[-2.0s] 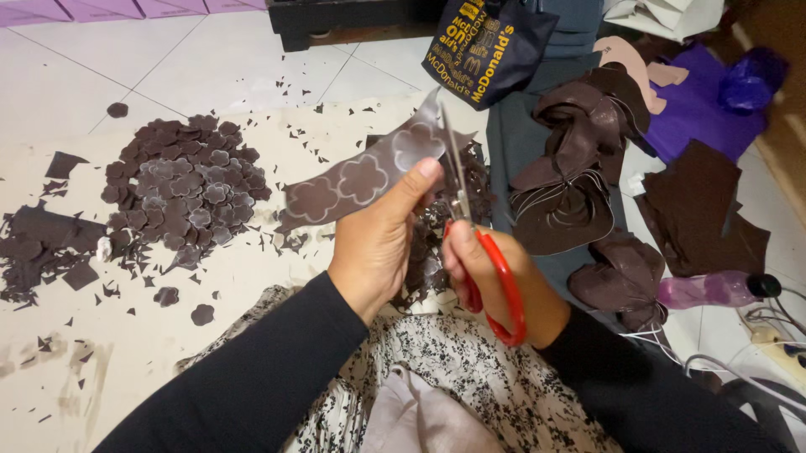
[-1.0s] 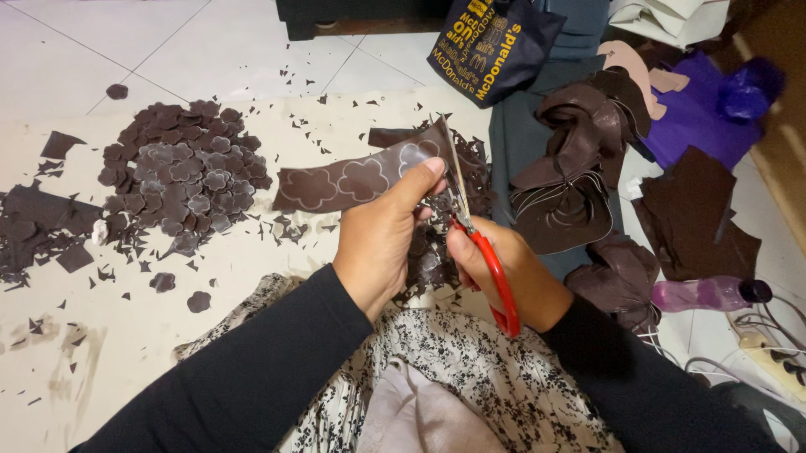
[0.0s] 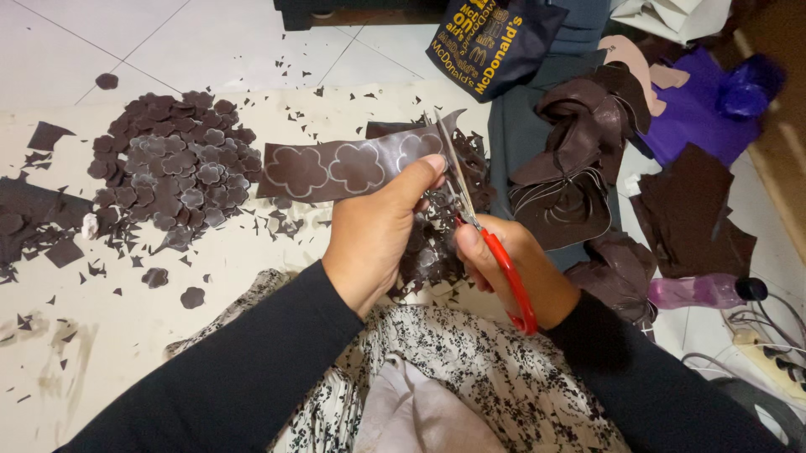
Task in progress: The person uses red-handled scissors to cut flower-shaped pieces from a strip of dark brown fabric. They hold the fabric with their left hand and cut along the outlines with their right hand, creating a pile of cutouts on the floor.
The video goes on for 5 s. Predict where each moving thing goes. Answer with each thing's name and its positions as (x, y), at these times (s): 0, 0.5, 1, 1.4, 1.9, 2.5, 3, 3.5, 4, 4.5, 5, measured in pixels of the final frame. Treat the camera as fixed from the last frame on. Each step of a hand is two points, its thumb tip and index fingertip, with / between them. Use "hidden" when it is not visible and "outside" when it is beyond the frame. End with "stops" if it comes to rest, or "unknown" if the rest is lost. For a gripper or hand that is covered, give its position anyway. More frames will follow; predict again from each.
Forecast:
dark brown fabric strip with flower outlines: (355, 167) (350, 156) (347, 141) (358, 142) (372, 167) (356, 164) (346, 156) (352, 145) stops
left hand: (432, 162)/(441, 176) (427, 168)/(436, 177) (426, 169)/(423, 149) (434, 164)/(431, 146) (438, 160)/(448, 174) (422, 156)/(424, 161) (421, 154)/(418, 155) (429, 161)/(425, 151) (427, 163)/(423, 156) (430, 172)/(429, 165) (428, 177)/(430, 175)
right hand: (464, 230)/(475, 266) (471, 233)/(489, 268) (467, 241)/(493, 267) (469, 247)/(474, 265) (473, 223)/(464, 257) (462, 230)/(469, 267) (455, 234)/(472, 270) (469, 238)/(475, 270) (464, 237)/(484, 272) (468, 233)/(476, 269) (461, 243)/(464, 271)

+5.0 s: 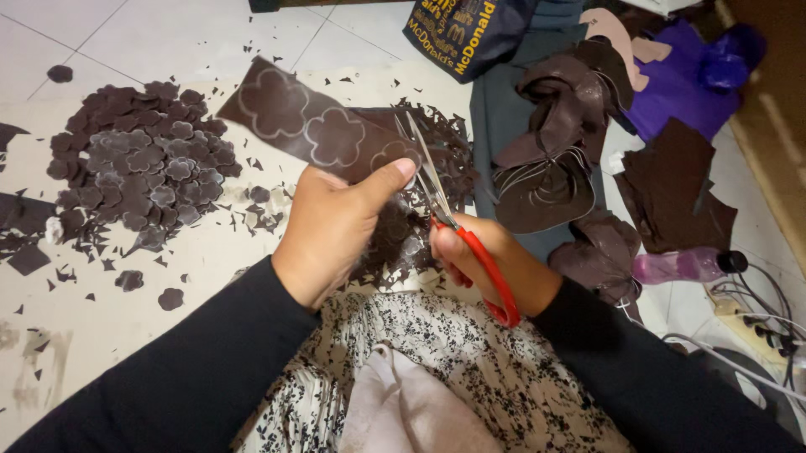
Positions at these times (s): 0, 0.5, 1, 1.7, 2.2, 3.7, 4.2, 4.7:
red-handled scissors: (451, 220) (457, 214) (466, 218) (467, 218) (468, 222) stops
dark brown fabric strip with flower outlines: (327, 131) (346, 121) (348, 119) (347, 119) (348, 118) (376, 95) (384, 92) (401, 87)
left hand: (404, 167)/(407, 164) (418, 166)/(425, 163) (419, 164)/(423, 152) (419, 169)/(424, 154) (420, 167)/(422, 151) (418, 163)/(414, 135) (413, 167)/(401, 144) (412, 161)/(405, 146)
right hand: (442, 233)/(447, 261) (450, 234)/(444, 250) (456, 226)/(471, 263) (458, 232)/(461, 256) (475, 248)/(460, 264) (458, 235)/(465, 256) (466, 236)/(487, 263) (463, 243)/(466, 260)

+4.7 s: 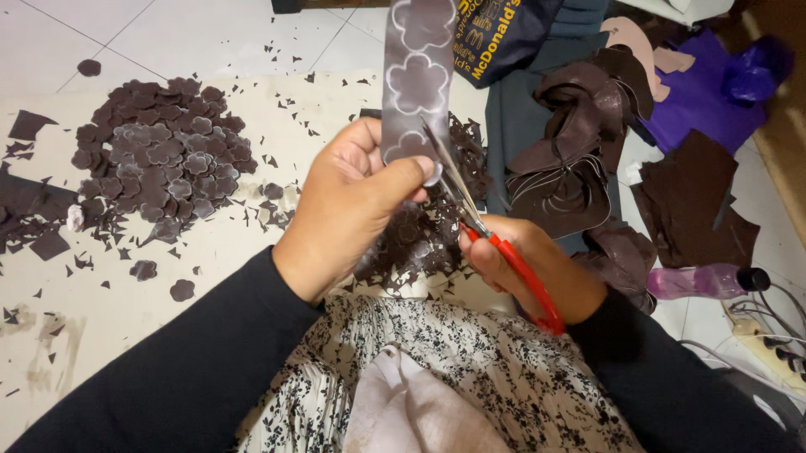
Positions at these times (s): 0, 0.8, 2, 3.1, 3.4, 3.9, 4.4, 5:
dark brown fabric strip with flower outlines: (417, 86) (375, 119) (383, 110) (412, 93) stops
left hand: (425, 160)/(419, 145) (437, 168)/(443, 155) (416, 162)/(425, 158) (425, 156)/(434, 159) stops
right hand: (473, 245)/(476, 263) (481, 232)/(495, 269) (466, 237)/(492, 265) (469, 228)/(481, 261) stops

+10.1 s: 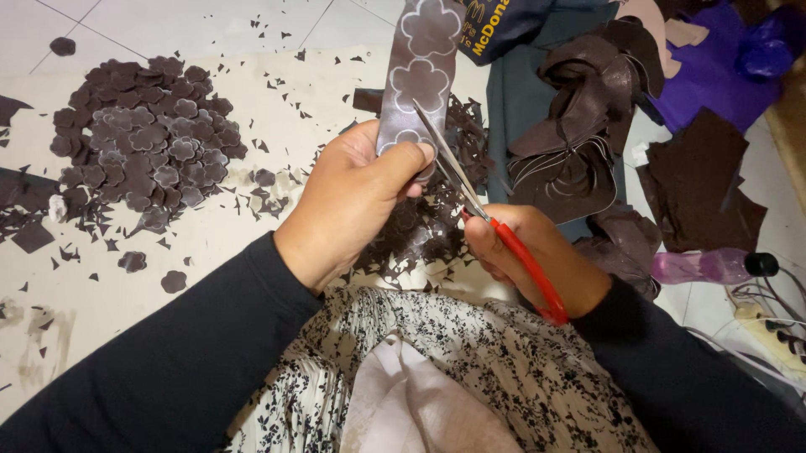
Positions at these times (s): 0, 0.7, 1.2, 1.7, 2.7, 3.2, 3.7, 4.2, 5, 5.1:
dark brown fabric strip with flower outlines: (419, 84) (435, 86) (447, 106) (451, 101) (459, 120) (459, 113) (451, 101) (461, 102) (457, 107) (477, 92)
left hand: (429, 147)/(433, 156) (432, 148)/(442, 151) (428, 156)/(438, 158) (428, 149)/(432, 154) (424, 156)/(432, 168) (442, 160)/(449, 168) (448, 161)/(449, 169) (433, 144)/(440, 162) (427, 136)/(431, 140) (425, 132)/(430, 133)
right hand: (474, 223)/(496, 262) (472, 224)/(492, 254) (475, 228)/(506, 262) (470, 228)/(495, 251) (478, 230)/(505, 261) (483, 226)/(495, 259) (478, 221)/(498, 258) (478, 226)/(498, 260) (497, 215)/(493, 258) (500, 217)/(494, 259)

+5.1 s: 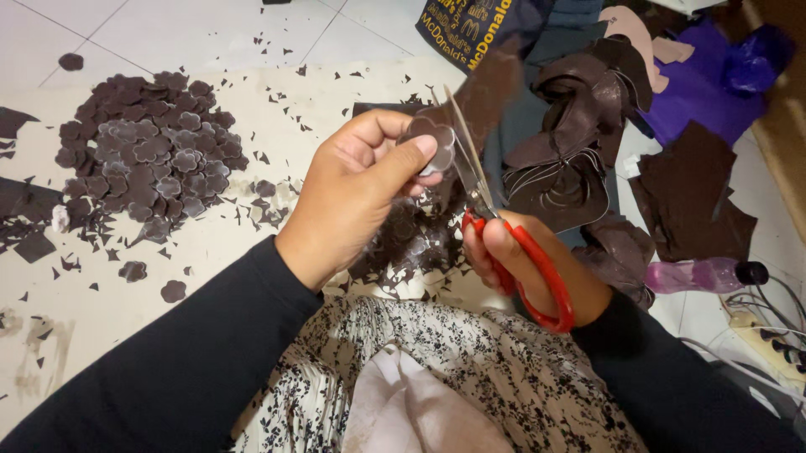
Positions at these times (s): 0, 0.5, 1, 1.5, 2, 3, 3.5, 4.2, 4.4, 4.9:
red-handled scissors: (487, 211) (485, 217) (481, 226) (480, 227) (470, 236) (484, 229) (491, 229) (498, 234) (499, 234) (498, 227)
dark brown fabric strip with flower outlines: (474, 107) (492, 126) (457, 128) (458, 129) (429, 134) (485, 167) (494, 157) (487, 195) (488, 192) (506, 164)
left hand: (424, 144)/(428, 145) (433, 161)/(435, 159) (425, 160)/(427, 163) (420, 155)/(414, 151) (407, 140)/(391, 137) (433, 165)/(417, 157) (431, 163)/(420, 156) (422, 163)/(405, 142) (424, 163)/(413, 143) (444, 173)/(433, 168)
right hand: (496, 225)/(491, 266) (483, 228)/(492, 263) (477, 240)/(493, 270) (473, 241)/(483, 277) (476, 243)/(460, 295) (476, 246)/(490, 267) (481, 242)/(503, 268) (484, 247)/(515, 270) (485, 245)/(514, 266) (503, 238)/(493, 276)

